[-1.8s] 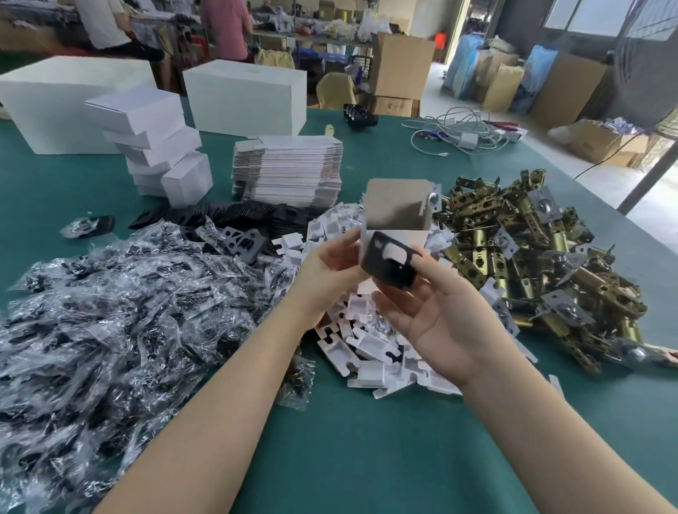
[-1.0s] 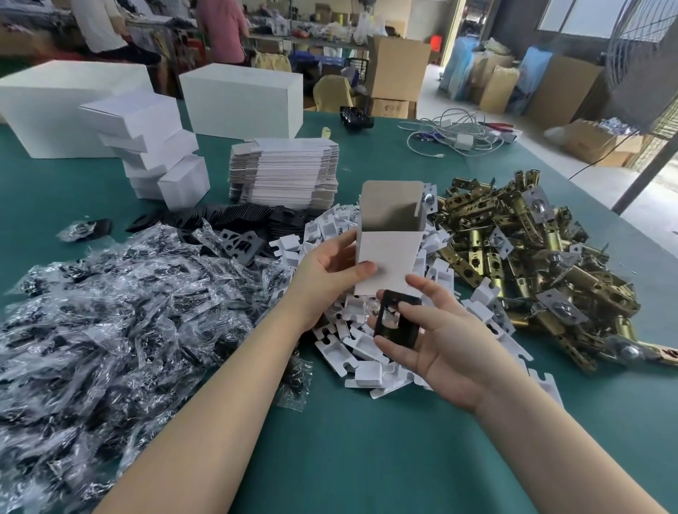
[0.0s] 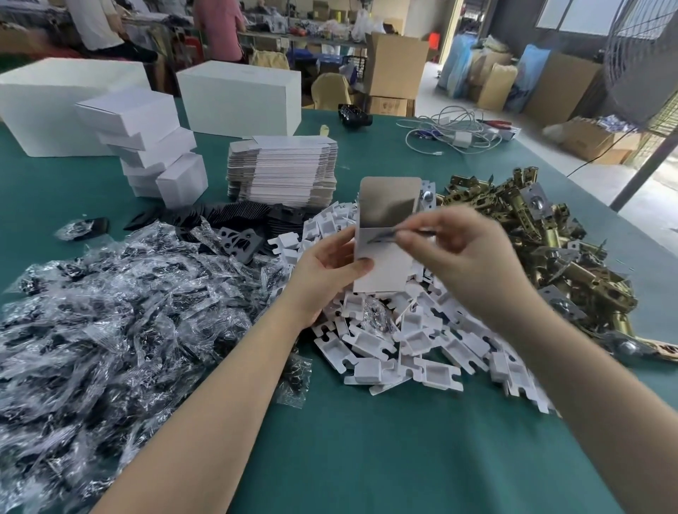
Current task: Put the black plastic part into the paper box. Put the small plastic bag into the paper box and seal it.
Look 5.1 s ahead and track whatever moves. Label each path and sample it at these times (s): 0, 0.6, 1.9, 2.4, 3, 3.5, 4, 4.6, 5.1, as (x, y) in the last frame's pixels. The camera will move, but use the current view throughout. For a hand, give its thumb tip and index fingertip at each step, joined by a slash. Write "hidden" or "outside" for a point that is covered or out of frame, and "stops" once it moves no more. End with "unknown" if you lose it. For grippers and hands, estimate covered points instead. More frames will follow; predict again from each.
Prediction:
black plastic plate: (405, 233) (386, 216) hidden hidden hidden hidden hidden hidden hidden
small white paper box: (385, 252) (386, 249) (381, 243) (380, 240) (378, 235) (377, 239) (375, 240) (372, 242) (376, 232)
small plastic bag of screws: hidden hidden hidden hidden (345, 162) (383, 203) (378, 210) (368, 211) hidden
left hand: (369, 267)/(365, 228) (374, 266)/(369, 230) (364, 253)/(359, 225) unknown
right hand: (400, 240)/(398, 237) (377, 214)/(379, 208) (364, 158)/(355, 150) (236, 279)/(224, 277) (353, 152)/(347, 118) (389, 192)/(374, 186) (379, 204)/(361, 207) (393, 199)/(370, 200) (412, 208)/(415, 192)

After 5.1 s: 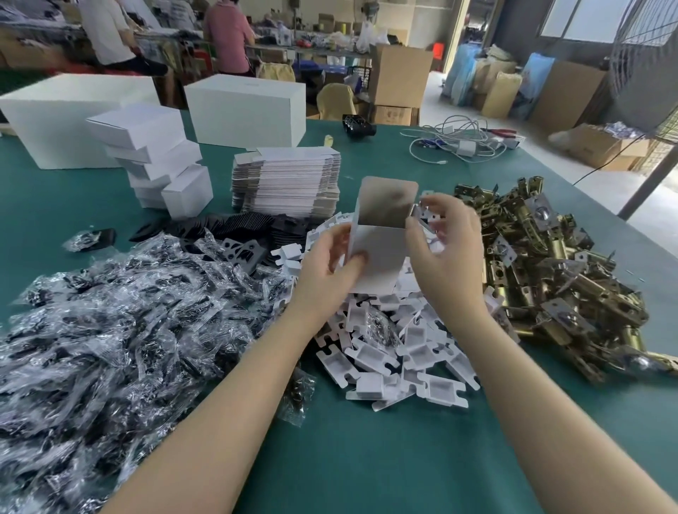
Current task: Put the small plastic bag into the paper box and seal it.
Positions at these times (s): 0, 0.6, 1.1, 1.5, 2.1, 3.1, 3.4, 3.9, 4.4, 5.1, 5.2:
small white paper box: (378, 244) (371, 244) (361, 249) (363, 250) (359, 259) (359, 258) (359, 258) (358, 260) (358, 261) (362, 247) (341, 221)
left hand: (364, 253)/(356, 222) (353, 236)/(348, 200) (336, 221)/(351, 221) (342, 218)/(337, 184) (342, 241)/(350, 222) (346, 228)/(348, 214) (346, 225)/(349, 213) (345, 234)/(347, 220) (343, 240)/(343, 222) (362, 272)/(343, 238) (345, 244)/(324, 219)
right hand: (413, 220)/(416, 204) (391, 240)/(401, 204) (389, 223)/(368, 230) (388, 217)/(387, 194) (373, 229)/(377, 225) (370, 223)/(374, 214) (371, 221)/(370, 219) (374, 230)/(374, 224) (375, 243)/(374, 228) (371, 252)/(399, 206) (387, 246)/(403, 214)

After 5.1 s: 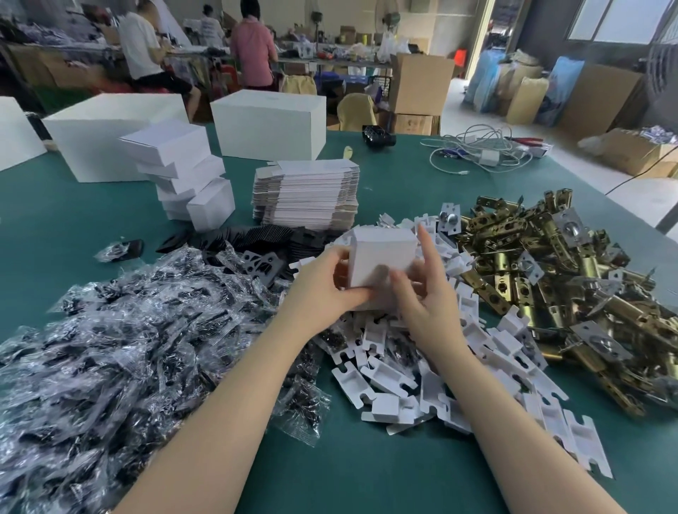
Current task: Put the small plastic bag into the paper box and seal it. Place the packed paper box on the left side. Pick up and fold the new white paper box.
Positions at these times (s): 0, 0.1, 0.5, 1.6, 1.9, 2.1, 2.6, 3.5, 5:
small white paper box: (381, 265) (360, 241) (220, 129) (188, 120) (186, 116) (185, 117) (166, 122) stops
white paper box blank: hidden hidden hidden hidden hidden hidden hidden (316, 165) (373, 205)
left hand: (381, 289)/(361, 254) (364, 260)/(343, 235) (215, 130)/(195, 121) (177, 132)/(175, 106) (179, 154)/(167, 111) (180, 162)/(160, 112) (186, 77)/(170, 41) (384, 288)/(377, 258) (355, 209)/(360, 211)
right hand: (390, 269)/(420, 222) (407, 263)/(423, 230) (399, 268)/(395, 248) (392, 281)/(385, 271) (392, 279)/(384, 271) (392, 277)/(383, 269) (395, 276)/(387, 267) (356, 371)/(381, 304) (415, 250)/(426, 222)

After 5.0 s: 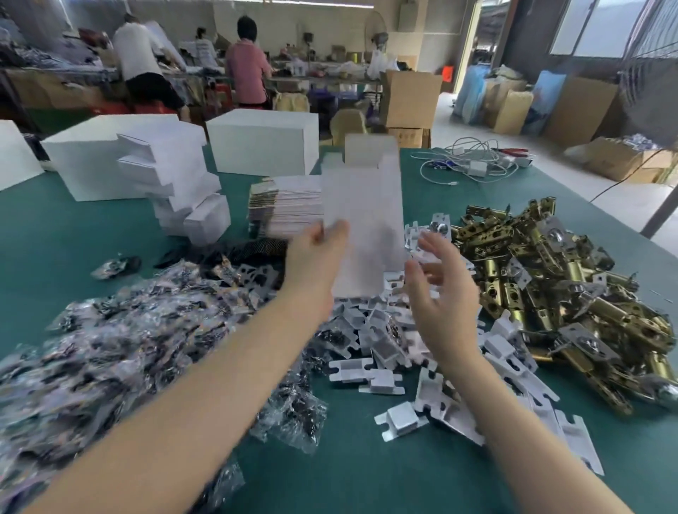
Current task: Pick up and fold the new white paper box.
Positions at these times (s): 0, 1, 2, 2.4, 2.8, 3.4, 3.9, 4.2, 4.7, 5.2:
white paper box blank: (363, 217) (393, 262) (366, 273) (364, 273) (378, 279) (389, 275) (409, 288) (409, 287) (408, 313) (399, 316)
left hand: (346, 221)/(350, 224) (384, 305)/(345, 254) (371, 309)/(361, 262) (362, 307)/(362, 273) (357, 320)/(354, 259) (400, 316)/(364, 259) (381, 301)/(380, 266) (382, 307)/(387, 279) (397, 318)/(398, 314) (392, 297)/(377, 328)
right hand: (405, 259)/(414, 232) (410, 303)/(418, 283) (391, 311)/(399, 280) (389, 312)/(395, 285) (407, 319)/(412, 285) (405, 310)/(394, 287) (432, 286)/(412, 297) (430, 292)/(412, 301) (443, 287)/(448, 324) (432, 292)/(433, 328)

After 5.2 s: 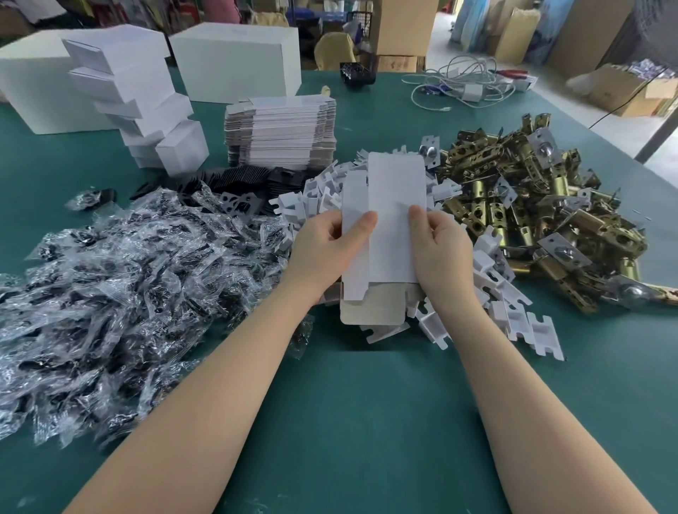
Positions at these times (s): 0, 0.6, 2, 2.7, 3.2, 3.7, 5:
white paper box blank: (383, 233) (368, 210) (387, 210) (382, 221) (379, 212) (385, 212) (382, 204)
left hand: (374, 207)/(361, 242) (344, 201)/(309, 169) (361, 200)/(367, 185) (371, 212)/(371, 198) (366, 206)/(358, 192) (380, 214)/(380, 204) (370, 211)/(373, 195)
right hand: (415, 205)/(415, 241) (408, 202)/(397, 172) (416, 204)/(405, 186) (412, 205)/(401, 200) (383, 234)/(402, 211) (394, 214)/(397, 209) (401, 206)/(405, 225)

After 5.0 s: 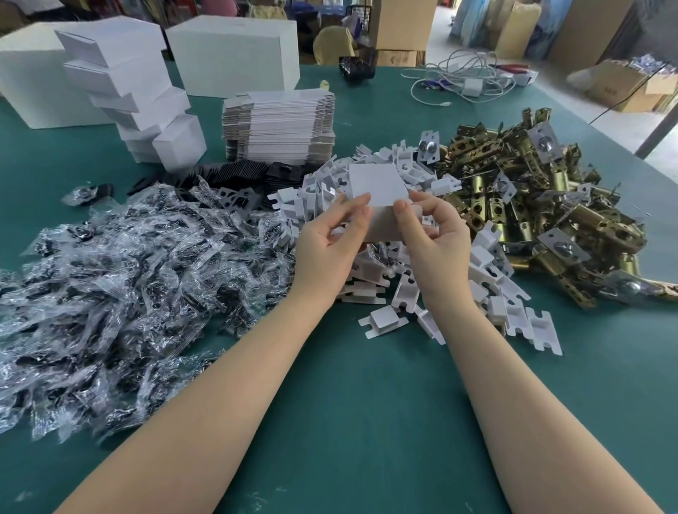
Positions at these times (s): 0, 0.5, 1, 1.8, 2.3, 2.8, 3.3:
white paper box blank: (381, 199) (374, 180) (365, 168) (367, 169) (355, 194) (348, 226) (350, 226)
left hand: (370, 206)/(372, 190) (370, 212)/(368, 184) (371, 223)/(365, 178) (374, 220)/(372, 182) (379, 226)/(316, 155) (361, 255)/(349, 181) (350, 254)/(350, 186)
right hand: (400, 201)/(404, 220) (398, 204)/(422, 187) (403, 206)/(404, 184) (399, 205)/(419, 187) (416, 196)/(421, 179) (386, 215)/(391, 192) (385, 217)/(385, 191)

